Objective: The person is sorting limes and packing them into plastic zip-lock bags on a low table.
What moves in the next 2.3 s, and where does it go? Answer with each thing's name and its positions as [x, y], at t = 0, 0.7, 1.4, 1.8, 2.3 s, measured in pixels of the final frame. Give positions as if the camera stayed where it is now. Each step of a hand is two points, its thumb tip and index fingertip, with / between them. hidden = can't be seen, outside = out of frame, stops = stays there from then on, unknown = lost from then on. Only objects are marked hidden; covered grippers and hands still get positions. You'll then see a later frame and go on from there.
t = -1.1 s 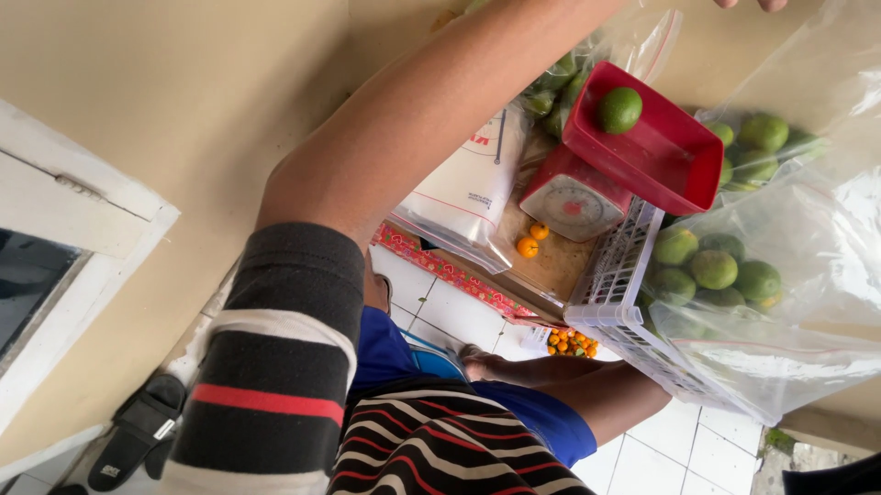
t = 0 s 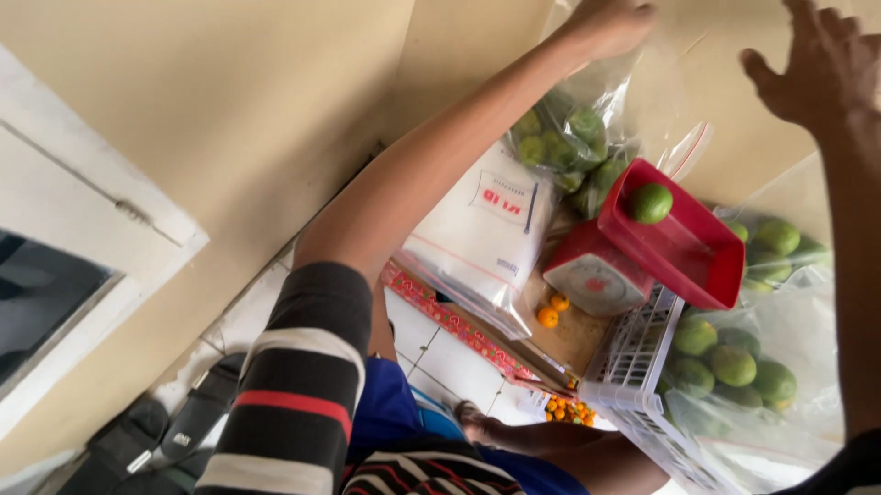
clear zip-lock bag of limes: [567, 113] [556, 125] [550, 139] hidden hidden
left hand: [645, 12]/outside [518, 73]/[539, 45] [547, 92]/[549, 71] unknown
right hand: [745, 55]/[789, 3] [676, 95]/[675, 93] [713, 110]/[735, 99] [720, 113]/[741, 146] [854, 256]/[872, 280]

